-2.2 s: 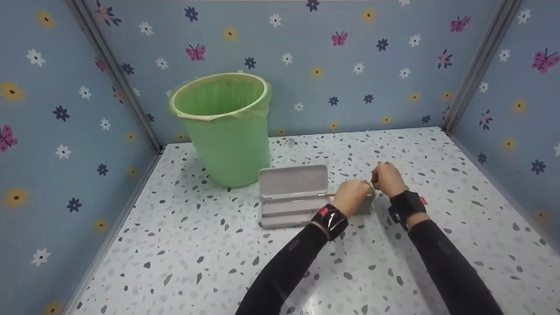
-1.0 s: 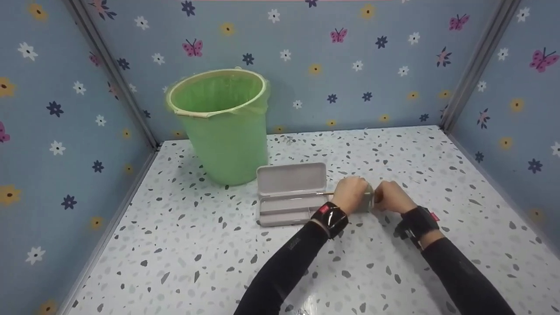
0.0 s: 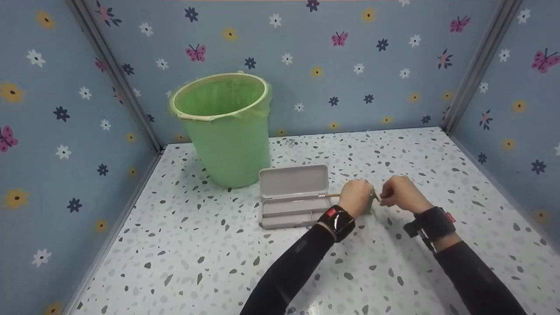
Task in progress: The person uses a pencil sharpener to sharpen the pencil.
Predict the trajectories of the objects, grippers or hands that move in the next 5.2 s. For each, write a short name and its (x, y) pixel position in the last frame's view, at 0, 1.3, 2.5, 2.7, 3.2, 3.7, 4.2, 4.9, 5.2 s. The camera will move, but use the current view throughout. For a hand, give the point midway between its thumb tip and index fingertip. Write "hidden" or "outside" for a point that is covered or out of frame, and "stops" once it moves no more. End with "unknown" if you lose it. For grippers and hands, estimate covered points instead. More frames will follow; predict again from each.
right hand: (375, 198) (368, 181) (370, 200) (371, 202) (373, 205) (375, 199) (375, 190) (372, 177) (368, 175)

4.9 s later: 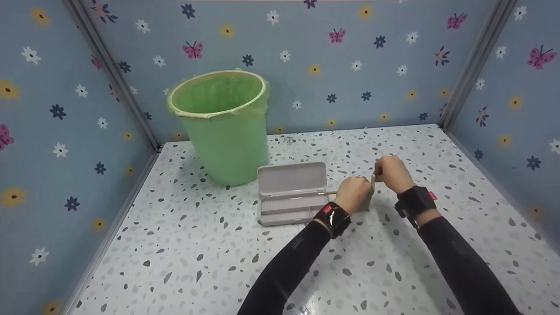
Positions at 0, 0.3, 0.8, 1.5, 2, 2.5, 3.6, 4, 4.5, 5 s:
right hand: (370, 173) (366, 171) (365, 178) (366, 191) (369, 198) (370, 202) (373, 187) (372, 178) (367, 172) (369, 185)

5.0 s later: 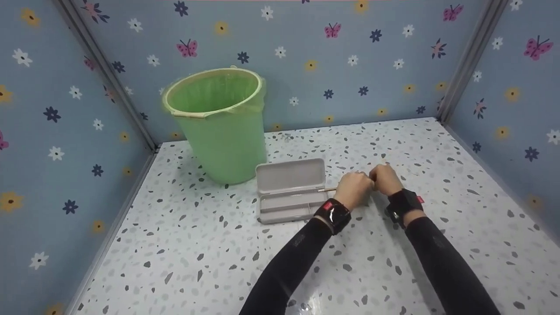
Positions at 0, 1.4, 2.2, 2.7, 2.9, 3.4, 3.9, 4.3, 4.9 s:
right hand: (367, 180) (371, 195) (369, 170) (366, 168) (365, 171) (367, 179) (366, 188) (368, 192) (371, 196)

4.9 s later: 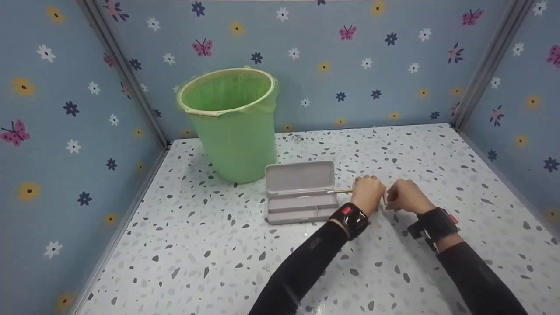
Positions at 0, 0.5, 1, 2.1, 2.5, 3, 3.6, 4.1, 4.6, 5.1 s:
right hand: (381, 201) (384, 194) (384, 182) (380, 171) (375, 173) (377, 185) (380, 197) (383, 198) (383, 184) (380, 171)

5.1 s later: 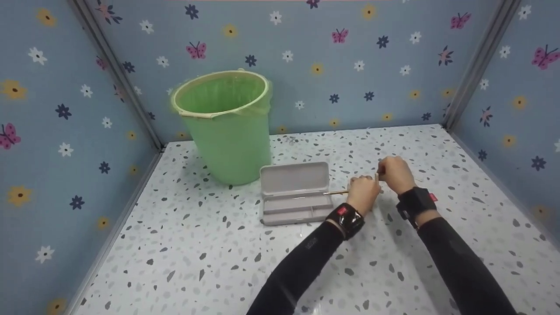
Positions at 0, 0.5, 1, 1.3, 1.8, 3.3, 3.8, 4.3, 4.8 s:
right hand: (374, 172) (369, 176) (371, 182) (371, 188) (375, 198) (378, 177) (373, 176) (372, 191) (375, 201)

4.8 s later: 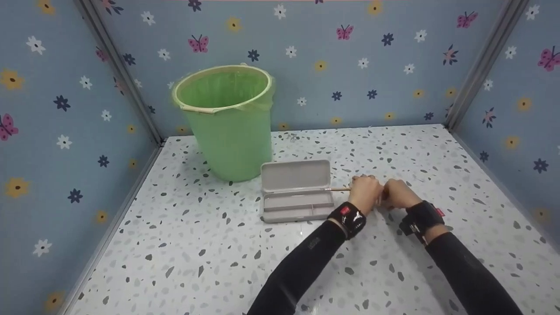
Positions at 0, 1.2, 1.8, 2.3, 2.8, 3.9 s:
right hand: (376, 200) (379, 183) (378, 172) (373, 177) (373, 190) (380, 194)

